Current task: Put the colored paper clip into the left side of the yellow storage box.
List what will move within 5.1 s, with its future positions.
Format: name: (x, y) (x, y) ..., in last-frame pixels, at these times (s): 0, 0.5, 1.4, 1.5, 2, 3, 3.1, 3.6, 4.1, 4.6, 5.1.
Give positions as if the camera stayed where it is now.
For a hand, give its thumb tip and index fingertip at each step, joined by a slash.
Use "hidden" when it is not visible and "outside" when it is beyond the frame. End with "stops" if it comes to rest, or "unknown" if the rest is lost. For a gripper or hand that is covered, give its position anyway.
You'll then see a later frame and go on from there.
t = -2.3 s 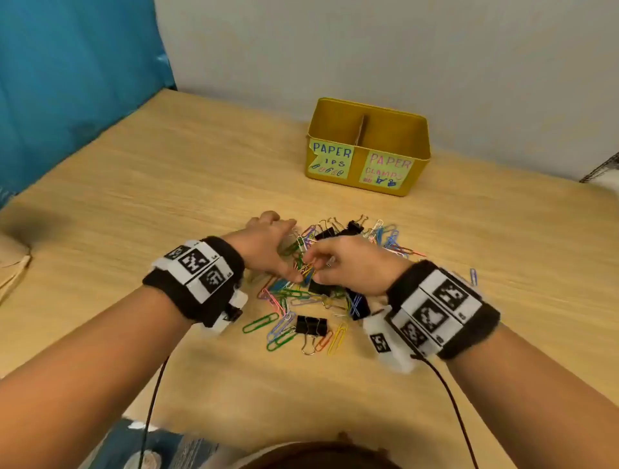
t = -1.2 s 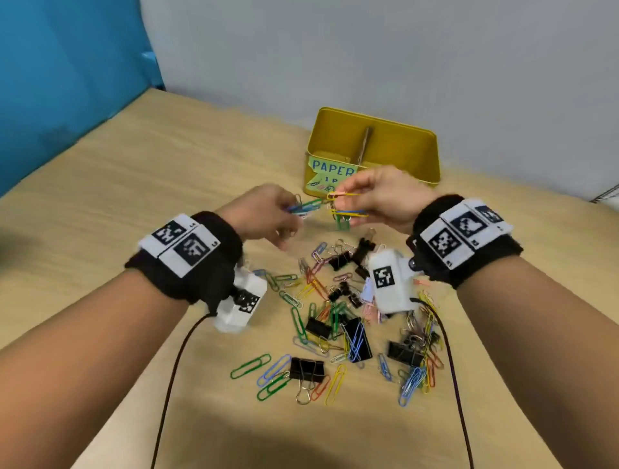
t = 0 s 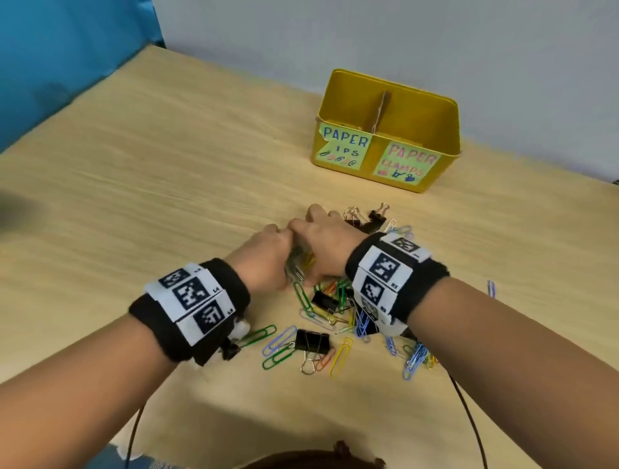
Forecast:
light blue binder clip: hidden (378, 265) (378, 265) (378, 265) (378, 265) (379, 253) (375, 238) (377, 228) (365, 207) (350, 199) (325, 197)
small black binder clip: hidden hidden (346, 226) (343, 230) (345, 210) (338, 185) stops
small black binder clip: hidden hidden (358, 227) (355, 207) (358, 186) stops
left hand: (292, 283)/(292, 244) (287, 254)/(293, 253) (330, 247)/(349, 200) (321, 251)/(335, 194) (332, 250)/(336, 213) (353, 241)/(359, 241) (343, 224)/(355, 217) (356, 277)/(375, 234) (365, 262)/(365, 211) (361, 256)/(369, 212) (355, 282)/(379, 268)
right hand: (306, 283)/(293, 236) (335, 246)/(332, 237) (373, 231)/(361, 226) (381, 212)/(364, 208) (378, 207)/(353, 197) (370, 259)/(379, 247) (373, 232)/(373, 218) (375, 249)/(388, 209) (359, 260)/(371, 218) (359, 283)/(358, 257) (411, 238)/(389, 220)

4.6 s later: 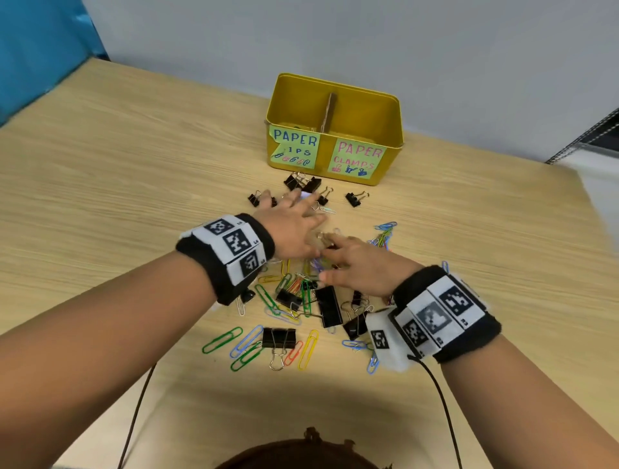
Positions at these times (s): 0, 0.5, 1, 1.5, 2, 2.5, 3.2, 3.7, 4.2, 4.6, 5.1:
extra-large black binder clip: (329, 307) (329, 307) (329, 307) (329, 307) (329, 307) (329, 307) (329, 307) (319, 307) (335, 247) (334, 232) (335, 217)
medium black binder clip: (288, 299) (288, 299) (288, 299) (288, 299) (288, 299) (288, 299) (288, 299) (288, 299) (265, 324) (272, 316) (291, 235)
light blue binder clip: (306, 196) (282, 197) stops
left hand: (321, 250)/(326, 208) (316, 276)/(339, 260) (318, 264)/(334, 251) (308, 289)/(321, 275) (285, 228)/(309, 210) (294, 279)/(316, 249) (311, 243)/(329, 220) (277, 291)/(305, 272) (272, 312)/(274, 307) (274, 315)/(278, 303) (291, 232)/(291, 235)
right hand: (320, 276)/(320, 252) (367, 229)/(346, 214) (374, 258)/(349, 248) (344, 281)/(338, 273) (340, 252)/(313, 244) (352, 247)/(325, 244) (366, 226)/(350, 212) (313, 311)/(325, 290) (351, 244)/(340, 231) (310, 268)/(286, 265) (338, 248)/(316, 231)

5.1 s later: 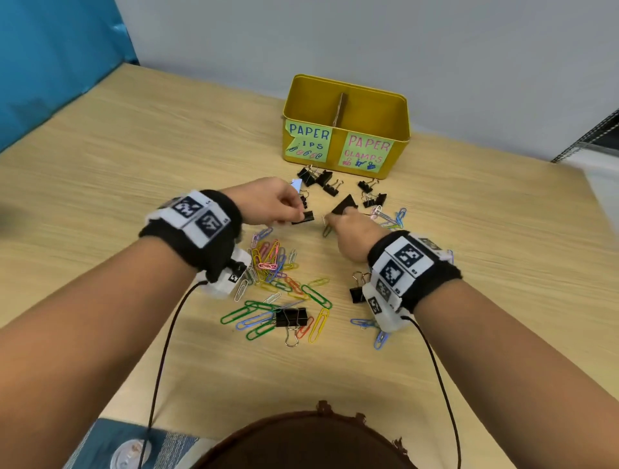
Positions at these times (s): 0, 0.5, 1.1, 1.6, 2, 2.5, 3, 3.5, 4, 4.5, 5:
large black binder clip: (291, 317) (291, 317) (291, 317) (291, 317) (291, 317) (291, 317) (291, 317) (297, 331) (304, 322) (370, 379) (370, 379)
large black binder clip: (358, 294) (358, 294) (358, 294) (358, 294) (336, 244) (315, 218) stops
small black binder clip: hidden hidden hidden (346, 301) (346, 301) (346, 301) (346, 301) (341, 348) (333, 371) stops
large bunch of colored paper clips: hidden hidden hidden hidden (365, 287) (365, 287) (365, 287) (365, 287) (365, 287) (365, 287) (348, 287)
left hand: (304, 216)/(304, 219) (291, 259)/(290, 247) (297, 268)/(315, 264) (278, 269)/(292, 272) (329, 254)/(345, 242) (361, 252)/(376, 241) (347, 307)/(357, 310) (289, 357)/(291, 340) (296, 325)/(298, 322) (360, 367)/(370, 346) (279, 318)/(284, 286)
right hand: (347, 233)/(326, 219) (346, 237)/(313, 240) (363, 239)/(355, 230) (392, 232)/(374, 214) (396, 247)/(368, 231) (409, 268)/(391, 254) (447, 311)/(440, 317) (350, 334)/(329, 336) (360, 367)/(351, 355) (401, 308)/(399, 306) (413, 260)/(411, 255)

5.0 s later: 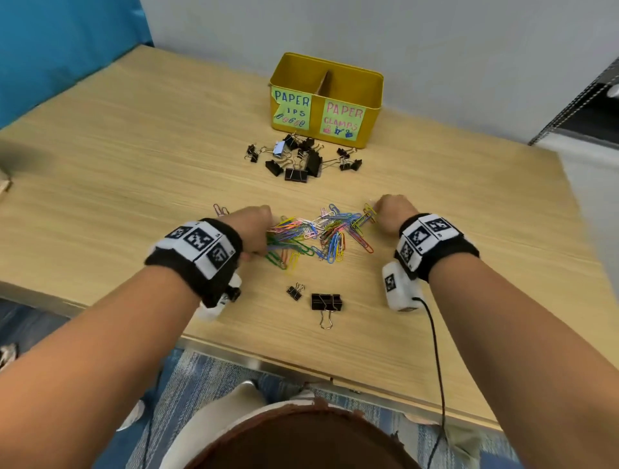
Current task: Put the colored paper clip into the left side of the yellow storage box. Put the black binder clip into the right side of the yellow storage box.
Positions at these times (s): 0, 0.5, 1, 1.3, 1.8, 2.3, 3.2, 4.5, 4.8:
large bunch of colored paper clips: (317, 232) (314, 226) (309, 142) (309, 29) (293, 83) stops
bunch of colored paper clips: hidden hidden (303, 234) (303, 234) (303, 234) (303, 234) (292, 236) (300, 58) (293, 82)
left hand: (253, 250)/(261, 227) (300, 237)/(299, 211) (289, 151)/(298, 143) (301, 54)/(305, 45) (275, 87)/(286, 82) (229, 222)/(244, 201) (268, 266)/(276, 214) (293, 63)/(292, 64) (290, 101)/(292, 99)
right hand: (378, 213)/(380, 213) (315, 239)/(320, 209) (329, 153)/(326, 139) (313, 38)/(314, 17) (317, 95)/(303, 90) (336, 202)/(318, 202) (304, 260)/(318, 214) (309, 42)/(301, 43) (324, 76)/(309, 69)

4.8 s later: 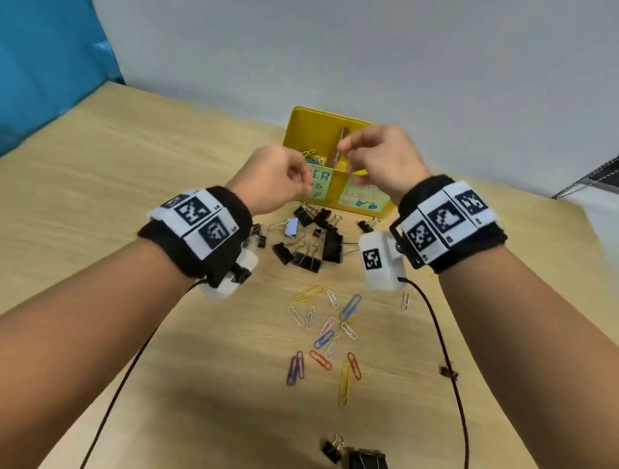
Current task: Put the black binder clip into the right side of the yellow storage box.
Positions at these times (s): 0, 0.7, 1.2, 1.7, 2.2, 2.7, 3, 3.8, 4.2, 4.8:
small bunch of colored paper clips: (327, 331) (322, 350) (321, 356) (317, 341) (324, 189) (313, 160) hidden hidden hidden hidden
left hand: (310, 185)/(314, 184) (309, 386)/(316, 316) (303, 378)/(301, 328) (301, 337)/(305, 326) (305, 205)/(308, 200) (301, 170)/(306, 160) (269, 345)/(285, 317) (296, 356)/(299, 348) (292, 354)/(300, 347) (317, 317)/(324, 312)
right hand: (353, 155)/(335, 149) (401, 308)/(401, 287) (328, 396)/(339, 326) (321, 348)/(320, 328) (338, 198)/(346, 196) (345, 140)/(338, 141) (356, 350)/(358, 329) (331, 330)/(329, 325) (327, 346)/(328, 324) (332, 356)/(330, 339)

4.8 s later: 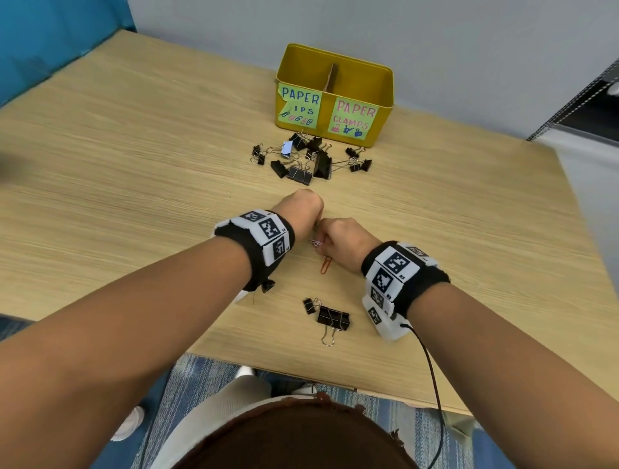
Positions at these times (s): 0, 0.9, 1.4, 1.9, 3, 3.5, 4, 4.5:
large black binder clip: (333, 318) (333, 318) (333, 318) (333, 318) (333, 318) (333, 318) (336, 318) (323, 263)
few red and pink paper clips: (320, 249) (327, 268) (318, 251) (337, 244) (324, 27) hidden hidden hidden
left hand: (308, 216)/(315, 216) (310, 223)/(315, 223) (291, 221)/(301, 218) (303, 253)/(312, 240) (309, 42)/(307, 40) (329, 98)/(327, 92) (325, 345)/(354, 302) (317, 274)/(329, 259)
right hand: (320, 244)/(319, 236) (328, 265)/(326, 260) (331, 246)/(325, 239) (341, 242)/(342, 236) (319, 34)/(328, 37) (336, 79)/(334, 85) (396, 257)/(400, 252) (363, 212)/(360, 216)

